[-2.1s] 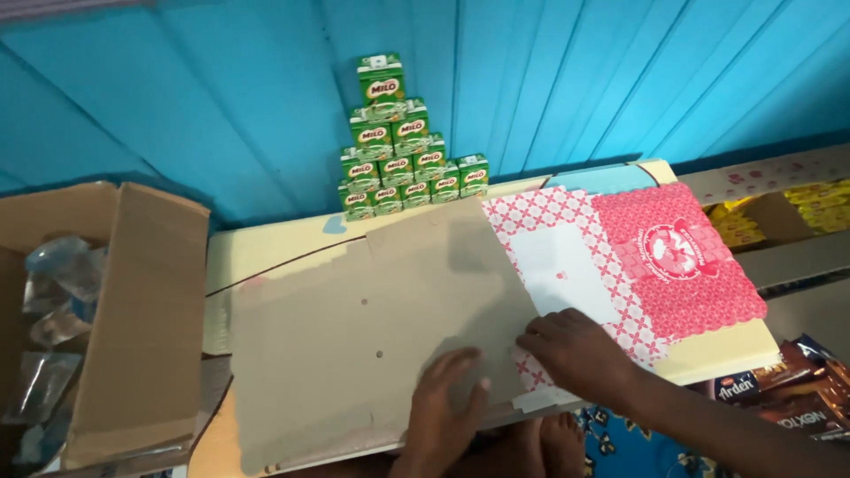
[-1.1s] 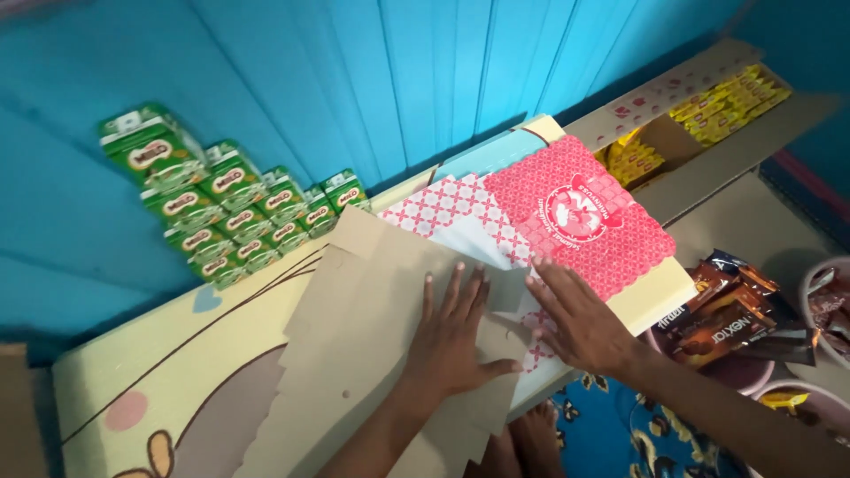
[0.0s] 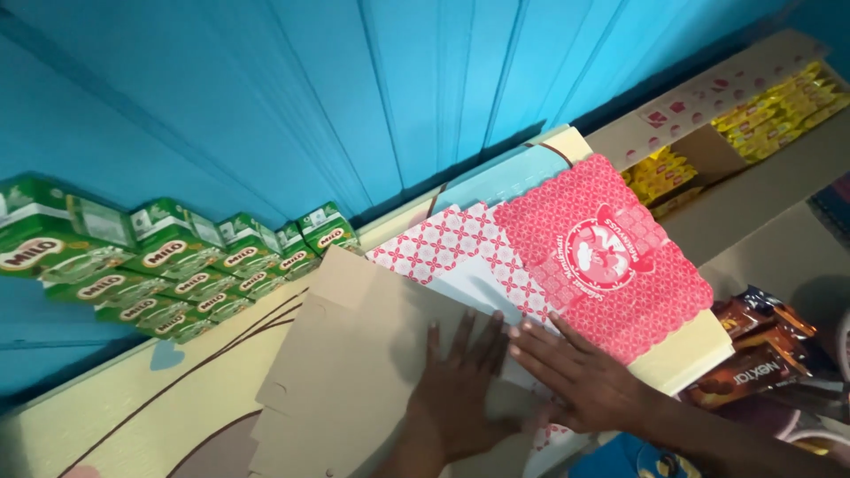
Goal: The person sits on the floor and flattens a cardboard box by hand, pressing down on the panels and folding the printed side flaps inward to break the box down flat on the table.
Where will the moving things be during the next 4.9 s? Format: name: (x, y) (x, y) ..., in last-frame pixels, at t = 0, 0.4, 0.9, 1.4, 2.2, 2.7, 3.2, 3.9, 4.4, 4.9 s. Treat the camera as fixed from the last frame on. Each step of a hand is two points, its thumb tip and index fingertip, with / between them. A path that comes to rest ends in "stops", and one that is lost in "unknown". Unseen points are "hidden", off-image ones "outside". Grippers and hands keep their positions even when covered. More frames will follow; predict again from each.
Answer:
flat cardboard box with pink printed flaps: (365, 412) (367, 435) (366, 444) (364, 444) (366, 445) (364, 445) (356, 449) (309, 459) (312, 451) (318, 443)
left hand: (526, 423)/(504, 331) (519, 394)/(496, 326) (485, 371)/(475, 322) (488, 372)/(478, 329) (489, 368)/(473, 319) (486, 372)/(476, 330) (495, 435)/(460, 375) outside/(355, 428) (482, 477)/(444, 406) (485, 469)/(450, 395)
right hand: (535, 412)/(515, 350) (528, 413)/(516, 346) (523, 392)/(513, 337) (522, 389)/(510, 335) (517, 404)/(506, 358) (514, 420)/(498, 375) (512, 357)/(495, 320) (530, 437)/(515, 417) (544, 455)/(521, 438) (519, 423)/(511, 407)

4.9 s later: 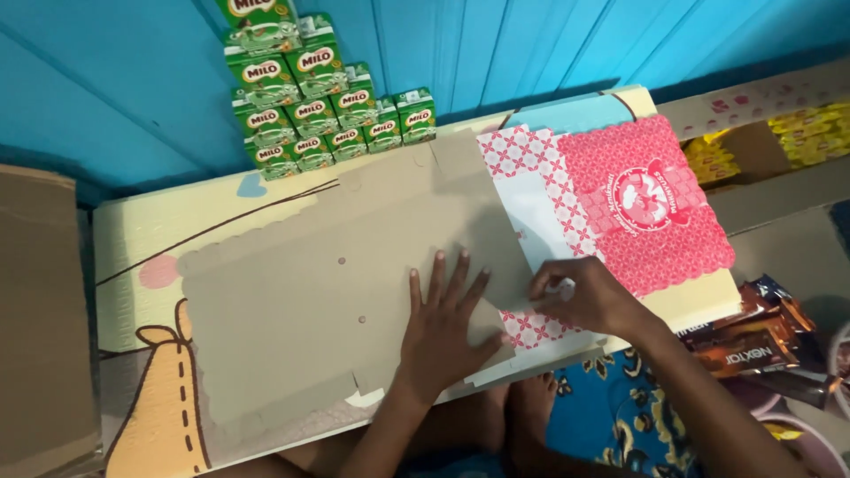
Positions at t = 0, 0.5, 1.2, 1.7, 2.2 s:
left hand: (504, 337)/(487, 273) (512, 332)/(487, 277) (499, 290)/(489, 291) stops
right hand: (540, 312)/(537, 298) (529, 287)/(531, 258) (515, 303)/(527, 246) (520, 302)/(537, 242) (533, 291)/(546, 235)

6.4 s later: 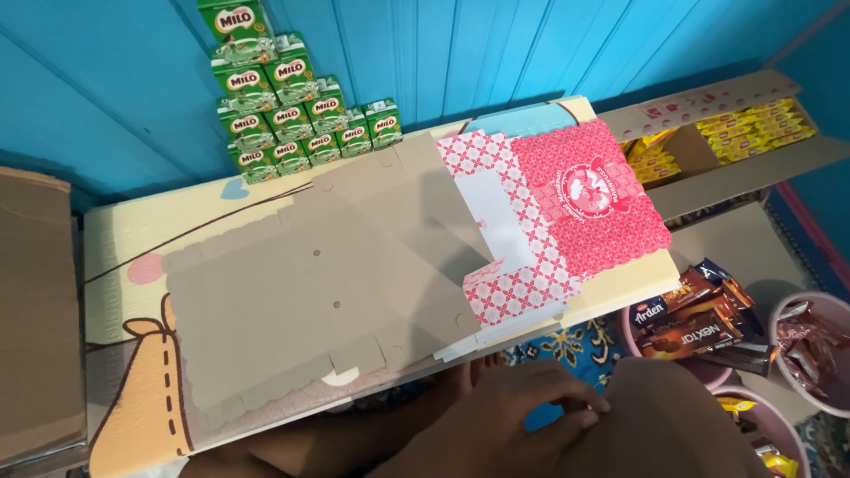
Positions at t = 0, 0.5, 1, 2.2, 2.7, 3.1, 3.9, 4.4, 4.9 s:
left hand: (582, 423)/(590, 417) (573, 416)/(573, 416) (489, 429)/(482, 398) (478, 313)/(450, 264) (479, 314)/(452, 266) (480, 313)/(453, 268) (479, 315)/(452, 263) stops

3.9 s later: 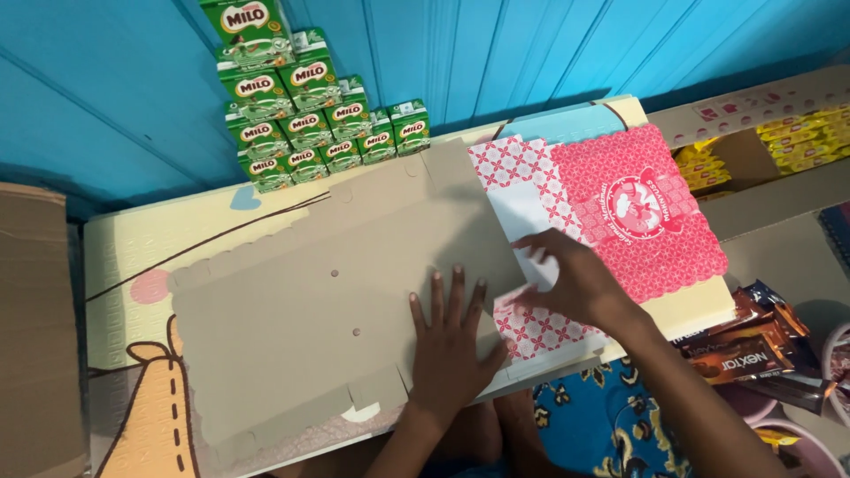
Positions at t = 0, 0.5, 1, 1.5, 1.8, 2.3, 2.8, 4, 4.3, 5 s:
left hand: (507, 344)/(480, 285) (507, 343)/(479, 285) (508, 343)/(481, 285) (506, 342)/(479, 286) (506, 343)/(479, 287) (488, 311)/(464, 277) (488, 292)/(455, 244) (504, 288)/(456, 243) stops
right hand: (524, 305)/(525, 255) (519, 299)/(515, 281) (525, 308)/(522, 293) (518, 297)/(517, 280) (515, 300)/(516, 283) (535, 316)/(529, 299) (542, 317)/(533, 296) (506, 306)/(536, 202) (512, 301)/(542, 196) (501, 304)/(519, 217)

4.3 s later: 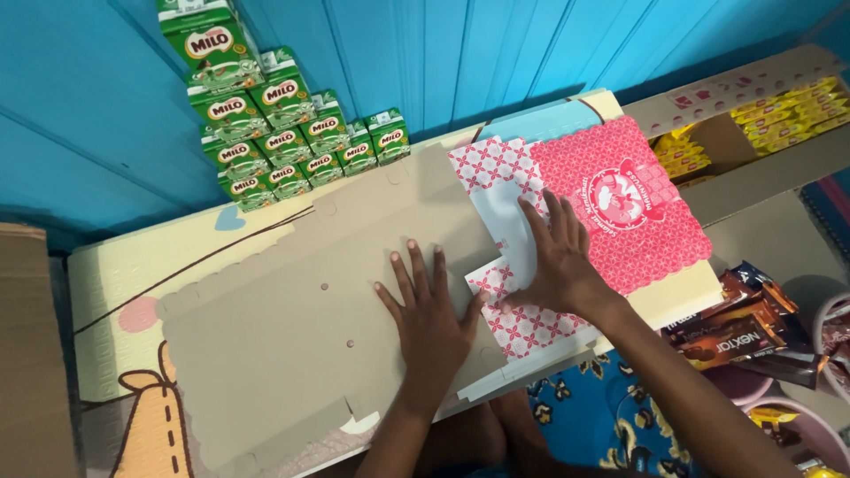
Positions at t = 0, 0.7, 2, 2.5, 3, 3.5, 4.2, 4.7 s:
flat cardboard box with pink printed flaps: (351, 311) (348, 311) (340, 331) (343, 327) stops
right hand: (501, 306)/(522, 199) (489, 309)/(501, 222) (484, 384)/(468, 364) (486, 390)/(466, 359) (485, 395)/(463, 352) (490, 377)/(470, 333) (507, 387)/(473, 332) (490, 369)/(466, 341)

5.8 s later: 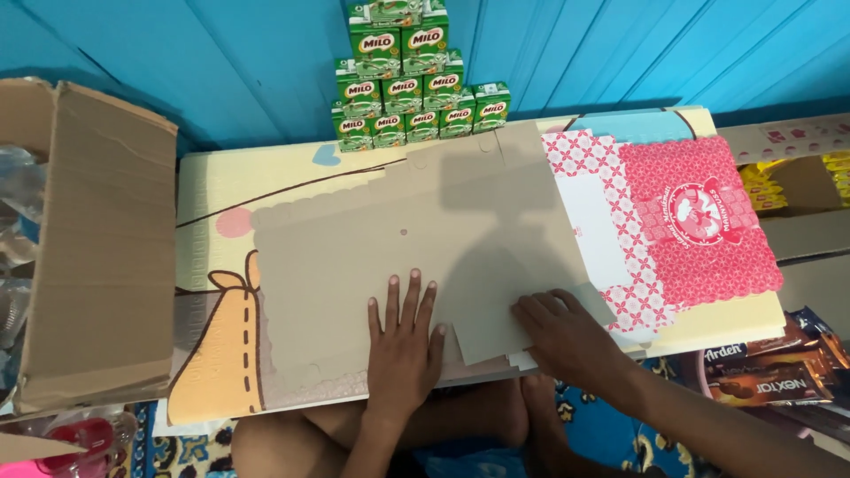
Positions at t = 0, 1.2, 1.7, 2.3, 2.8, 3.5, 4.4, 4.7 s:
right hand: (536, 345)/(518, 309) (510, 354)/(487, 321) (499, 357)/(475, 325) (481, 353)/(460, 330) (485, 361)/(465, 330) (521, 346)/(495, 319) (538, 340)/(519, 309) (542, 335)/(528, 306)

